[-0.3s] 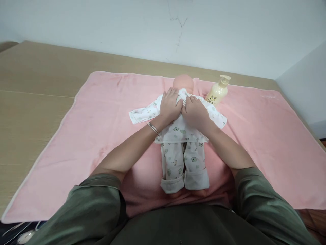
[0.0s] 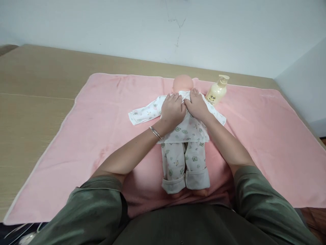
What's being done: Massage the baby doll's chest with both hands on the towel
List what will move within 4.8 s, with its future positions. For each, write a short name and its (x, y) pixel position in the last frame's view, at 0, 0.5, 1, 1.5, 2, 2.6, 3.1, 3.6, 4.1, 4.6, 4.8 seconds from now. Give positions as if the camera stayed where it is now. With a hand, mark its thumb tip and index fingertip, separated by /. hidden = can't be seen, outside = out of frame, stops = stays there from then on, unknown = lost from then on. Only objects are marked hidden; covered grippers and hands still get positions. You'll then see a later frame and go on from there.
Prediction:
right hand: (186, 100)/(189, 91) (188, 98)/(188, 96) (186, 98)/(187, 95) (186, 98)/(187, 94) (188, 98)/(189, 92) (189, 97)/(187, 97) (186, 100)/(187, 92) (185, 101)/(187, 92) (184, 105)/(184, 101) (183, 105)/(183, 101) (185, 100)/(186, 93)

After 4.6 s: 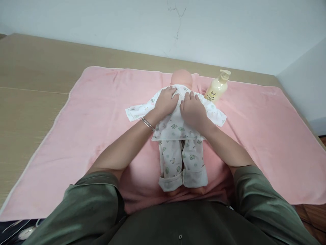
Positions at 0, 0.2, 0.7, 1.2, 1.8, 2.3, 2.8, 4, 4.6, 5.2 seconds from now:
left hand: (177, 95)/(180, 91) (178, 97)/(180, 94) (176, 98)/(178, 90) (175, 97)/(178, 91) (176, 98)/(177, 90) (182, 64)/(191, 69) unknown
right hand: (182, 101)/(182, 97) (184, 96)/(185, 89) (182, 100)/(185, 92) (184, 93)/(182, 81) (183, 94)/(179, 87) (213, 67)/(209, 61) (219, 70)/(211, 73) (160, 156)/(163, 75) (202, 145)/(198, 59) (175, 162)/(181, 88)

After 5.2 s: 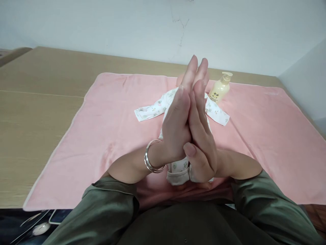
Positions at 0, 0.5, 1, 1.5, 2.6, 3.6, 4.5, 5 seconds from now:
left hand: (185, 90)/(215, 71) (197, 105)/(237, 64) (195, 91)/(201, 84) (179, 99)/(181, 91) (178, 98)/(181, 93) (186, 98)/(184, 91) (184, 98)/(184, 96) (184, 98)/(184, 93)

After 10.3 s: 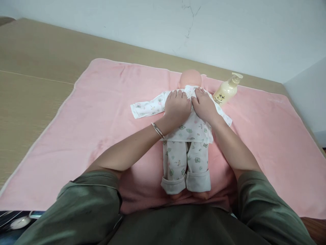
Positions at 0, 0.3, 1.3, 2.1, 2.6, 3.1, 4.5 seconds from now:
left hand: (189, 99)/(186, 97) (187, 97)/(185, 95) (187, 97)/(187, 92) (181, 94)/(183, 90) (181, 96)/(184, 91) (199, 70)/(207, 73) (193, 71)/(214, 80)
right hand: (193, 98)/(192, 90) (192, 100)/(189, 94) (192, 99)/(188, 90) (188, 101)/(184, 91) (188, 102)/(184, 91) (240, 75)/(245, 54) (206, 82)/(209, 68)

